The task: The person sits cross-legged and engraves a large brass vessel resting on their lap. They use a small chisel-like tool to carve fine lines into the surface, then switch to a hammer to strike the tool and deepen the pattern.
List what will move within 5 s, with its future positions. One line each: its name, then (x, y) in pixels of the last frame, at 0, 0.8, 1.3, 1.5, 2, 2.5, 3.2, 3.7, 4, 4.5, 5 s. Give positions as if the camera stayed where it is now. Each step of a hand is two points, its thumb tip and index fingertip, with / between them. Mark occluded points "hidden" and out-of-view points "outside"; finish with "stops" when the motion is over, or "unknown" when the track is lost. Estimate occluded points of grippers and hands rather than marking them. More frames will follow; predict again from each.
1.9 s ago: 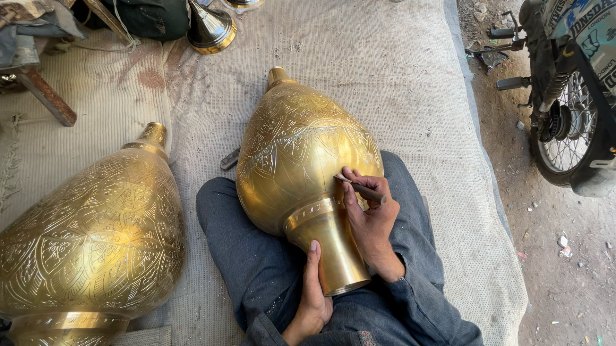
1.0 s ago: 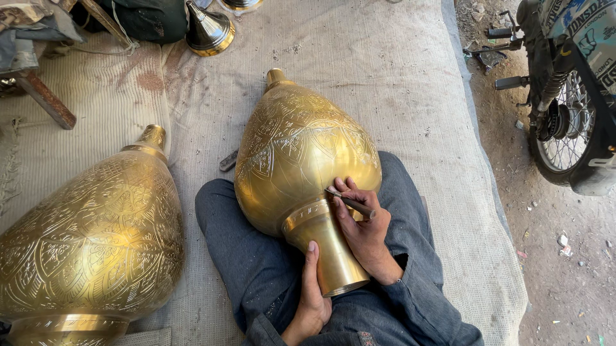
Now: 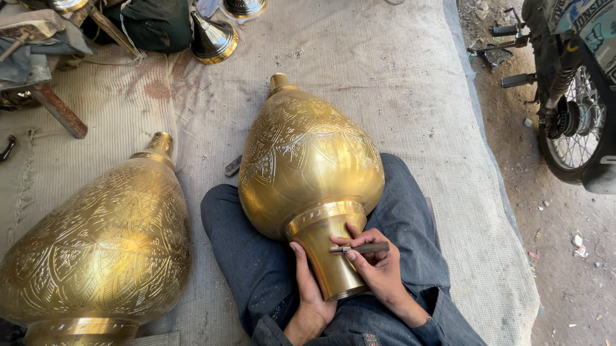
small dark metal chisel: (360, 248) (346, 250) (336, 169) (331, 170) (330, 170) (335, 179) (340, 189) (344, 194) (347, 196) stops
left hand: (290, 247)/(326, 231) (302, 252)/(339, 244) (308, 251)/(336, 241) stops
right hand: (348, 249)/(352, 245) (338, 259)/(338, 248) (324, 174)/(326, 163) (317, 175)/(323, 163) (318, 179)/(324, 166) (323, 187)/(330, 173) (331, 198)/(332, 180) (337, 204)/(334, 164) (338, 204)/(334, 168) (338, 205)/(338, 191) (340, 207)/(335, 189)

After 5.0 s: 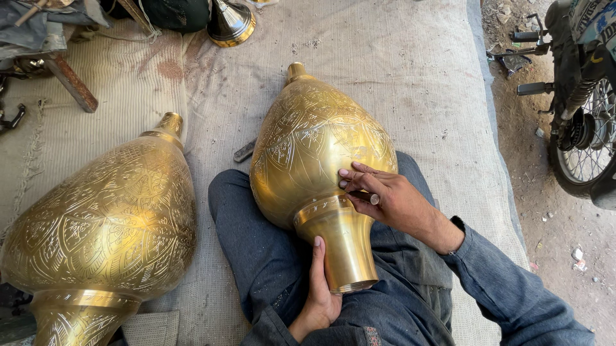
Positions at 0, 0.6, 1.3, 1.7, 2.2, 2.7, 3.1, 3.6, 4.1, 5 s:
small dark metal chisel: (359, 194) (381, 164) (378, 164) (377, 169) (376, 171) (373, 182) (371, 188) (368, 193) (387, 183) (368, 194)
right hand: (350, 201)/(346, 183) (367, 163)/(373, 156) (362, 162)/(368, 158) (363, 167)/(369, 163) (362, 170)/(369, 165) (359, 179)/(367, 173) (355, 184)/(364, 179) (352, 190)/(359, 183) (371, 183)/(374, 172) (351, 186)/(359, 186)

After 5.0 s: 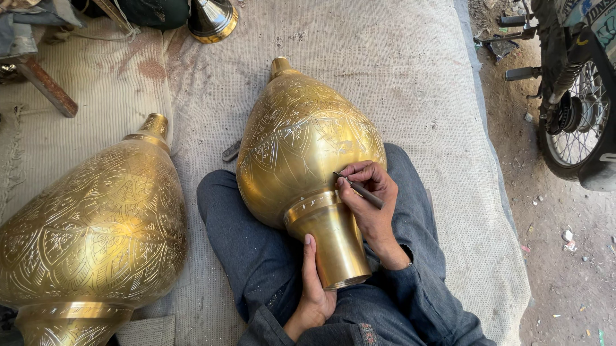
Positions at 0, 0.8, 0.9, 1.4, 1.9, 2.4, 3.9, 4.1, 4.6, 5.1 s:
small dark metal chisel: (359, 188) (357, 191) (356, 194) (354, 196) (352, 199) (351, 200) (349, 261) (348, 259) (379, 182) (345, 157)
right hand: (341, 181)/(349, 181) (340, 183)/(347, 183) (339, 185)/(346, 185) (336, 187)/(344, 188) (333, 192)/(341, 195) (332, 192)/(341, 194) (328, 262)/(336, 257) (328, 262)/(336, 254) (360, 182)/(357, 175) (328, 161)/(335, 147)

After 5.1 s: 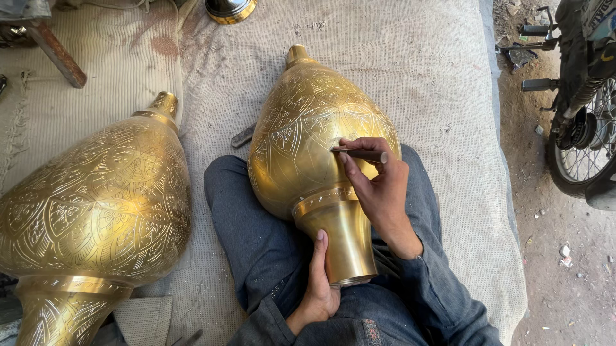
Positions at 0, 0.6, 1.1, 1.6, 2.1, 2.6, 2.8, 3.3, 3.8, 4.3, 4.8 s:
small dark metal chisel: (360, 154) (356, 153) (358, 162) (357, 166) (356, 162) (357, 167) (359, 171) (364, 180) (367, 185) stops
right hand: (343, 156)/(351, 143) (341, 156)/(349, 146) (342, 169)/(352, 156) (344, 174)/(355, 158) (340, 165)/(347, 152) (344, 175)/(354, 157) (345, 177)/(356, 162) (349, 185)/(356, 173) (353, 192)/(355, 174) stops

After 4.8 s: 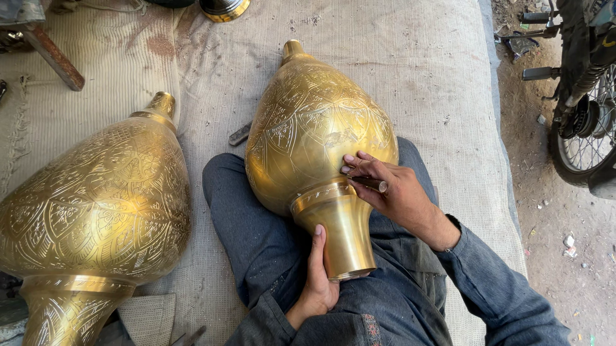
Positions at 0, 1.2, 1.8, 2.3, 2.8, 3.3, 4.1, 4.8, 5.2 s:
small dark metal chisel: (366, 182) (381, 157) (380, 155) (378, 164) (375, 173) (371, 179) (366, 187) stops
right hand: (352, 189)/(354, 169) (365, 156)/(373, 146) (363, 153)/(369, 147) (362, 161)/(370, 155) (360, 169)/(369, 162) (356, 174)/(365, 170) (350, 182)/(360, 177) (357, 180)/(364, 177) (351, 177)/(358, 179)

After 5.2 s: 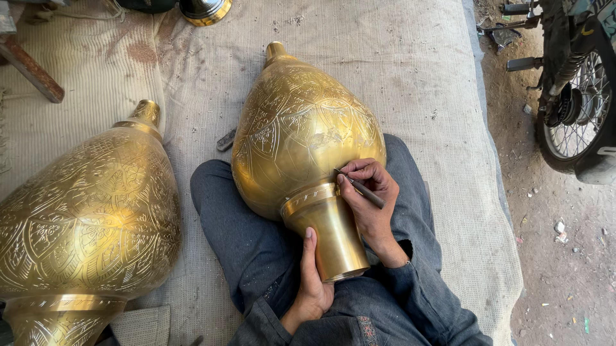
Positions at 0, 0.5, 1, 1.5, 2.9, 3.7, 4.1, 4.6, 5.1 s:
small dark metal chisel: (361, 188) (354, 193) (354, 193) (376, 224) (359, 154) (333, 147) (336, 152) (338, 160) (343, 168)
left hand: (303, 233)/(327, 221) (301, 234)/(326, 222) (301, 234)/(327, 221) (294, 230)/(330, 219) (310, 230)/(342, 226) (310, 231)/(339, 225) stops
right hand: (342, 178)/(348, 179) (334, 185)/(342, 186) (333, 185)/(340, 185) (353, 216)/(357, 215) (342, 159)/(347, 145) (317, 154)/(324, 141) (322, 160)/(325, 144) (325, 168)/(330, 148) (333, 179)/(333, 148)

